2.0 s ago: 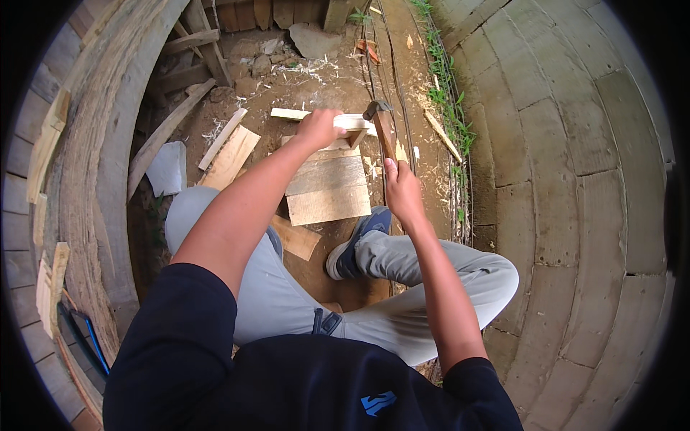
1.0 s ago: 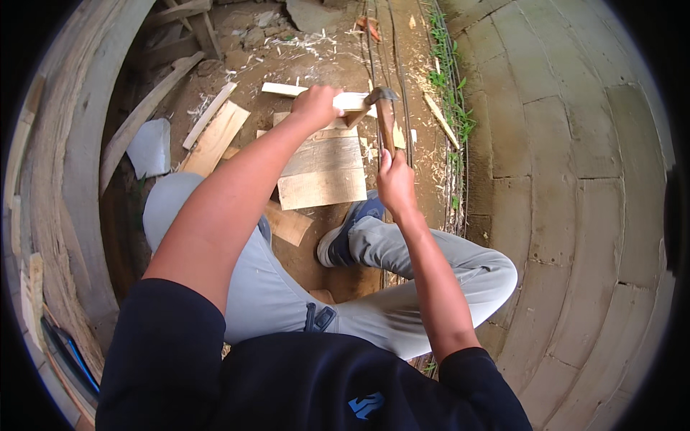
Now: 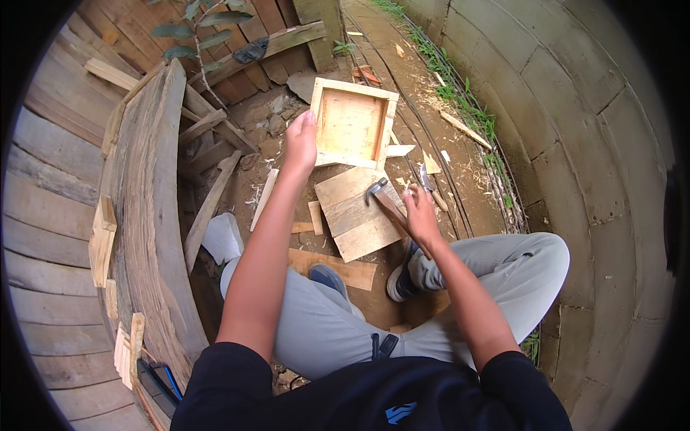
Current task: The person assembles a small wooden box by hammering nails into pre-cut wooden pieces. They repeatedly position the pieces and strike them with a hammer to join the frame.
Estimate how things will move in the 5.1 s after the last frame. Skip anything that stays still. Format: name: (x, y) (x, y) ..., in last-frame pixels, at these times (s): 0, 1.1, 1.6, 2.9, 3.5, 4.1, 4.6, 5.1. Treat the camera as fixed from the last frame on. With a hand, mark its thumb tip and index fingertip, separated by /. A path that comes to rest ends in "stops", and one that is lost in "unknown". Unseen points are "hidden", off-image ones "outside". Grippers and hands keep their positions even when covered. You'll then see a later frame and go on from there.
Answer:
small square wooden box: (353, 124) (374, 158) (379, 172) (365, 165) (365, 163) (365, 165) (368, 165) (353, 141)
claw hammer with wooden handle: (392, 207) (417, 232) (417, 232) (435, 169) (398, 165) (402, 171) (401, 162) (421, 181)
left hand: (308, 112)/(317, 112) (337, 124)/(332, 116) (348, 133)/(338, 115) (363, 172)/(358, 151) (366, 167)/(358, 148) (366, 170)/(359, 152) (366, 172)/(357, 153) (341, 139)/(327, 126)
right hand: (404, 195)/(412, 186) (393, 176)/(430, 120) (402, 171)/(417, 136) (438, 189)/(439, 201) (411, 188)/(422, 193) (416, 192)/(424, 198) (412, 182)/(422, 191) (423, 202)/(430, 205)

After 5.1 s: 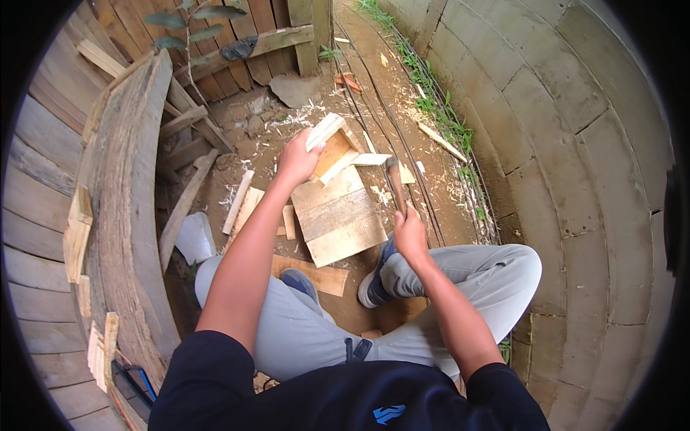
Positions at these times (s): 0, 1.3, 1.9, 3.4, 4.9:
small square wooden box: (333, 148) (374, 175) (376, 175) (342, 224) (331, 172)
claw hammer with wooden handle: (398, 191) (372, 230) (372, 230) (372, 230) (401, 194)
left hand: (321, 145)/(308, 131) (352, 159)/(344, 140) (353, 156)/(346, 128) (345, 203)/(356, 175) (328, 172)/(317, 158)
right hand: (398, 211)/(405, 215) (414, 165)/(427, 150) (415, 164)/(424, 153) (370, 229)/(377, 164) (402, 211)/(398, 218)

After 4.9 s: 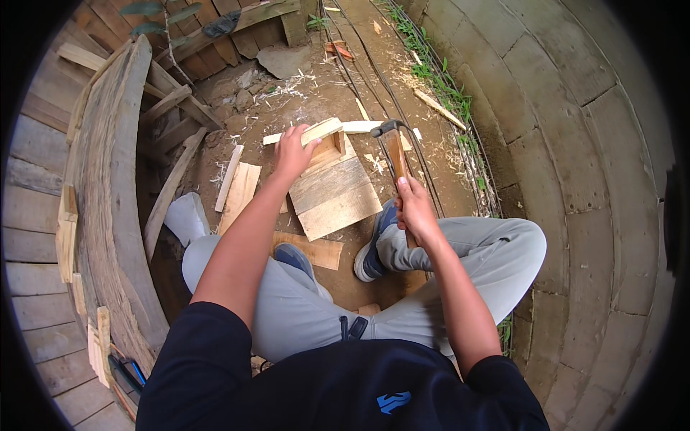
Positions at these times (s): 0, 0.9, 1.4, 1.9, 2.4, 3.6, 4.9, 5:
small square wooden box: (322, 140) (330, 141) (331, 141) (334, 140) (331, 139) (341, 118) (358, 135) (363, 134)
claw hammer with wooden handle: (398, 162) (426, 37) (376, 115) (425, 81) (408, 140) (367, 215) stops
left hand: (319, 141)/(307, 127) (326, 147)/(317, 127) (327, 148)/(318, 129) (328, 149)/(318, 130) (327, 139)/(316, 123) (299, 85)/(307, 90) (291, 84)/(322, 108) (292, 81)/(325, 103)
right hand: (398, 180)/(394, 187) (419, 85)/(421, 90) (387, 146)/(397, 154) (406, 120)/(410, 126) (411, 159)/(417, 169) (377, 154)/(400, 107) (408, 149)/(413, 129) (411, 150)/(415, 129)

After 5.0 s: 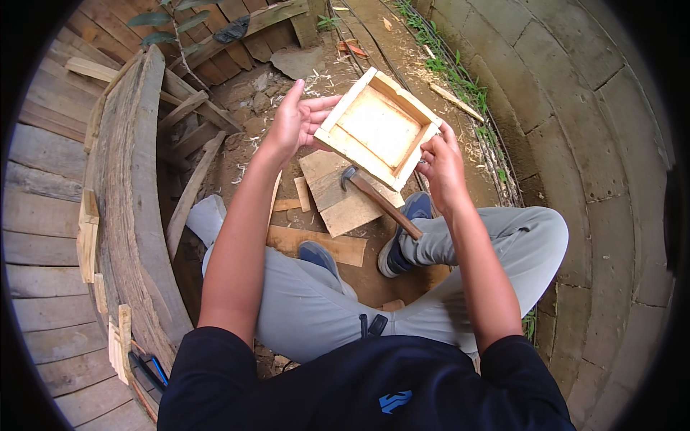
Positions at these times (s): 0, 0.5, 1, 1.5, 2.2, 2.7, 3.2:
small square wooden box: (378, 128) (358, 140) (353, 140) (356, 136) (335, 137) (340, 132) (334, 133)
claw hammer with wooden handle: (379, 200) (379, 200) (379, 200) (379, 200) (370, 188) (415, 144) (416, 121)
left hand: (304, 80)/(339, 100) (341, 112)/(331, 113) (337, 117)/(326, 112) (347, 117)/(332, 90) (332, 118)/(309, 113) (332, 118)/(313, 112) (324, 136)/(307, 127)
right hand: (427, 141)/(430, 121) (401, 152)/(412, 120) (393, 157)/(408, 116) (394, 155)/(424, 107) (391, 212)/(394, 200) (417, 169)/(421, 174) (415, 146)/(415, 156)

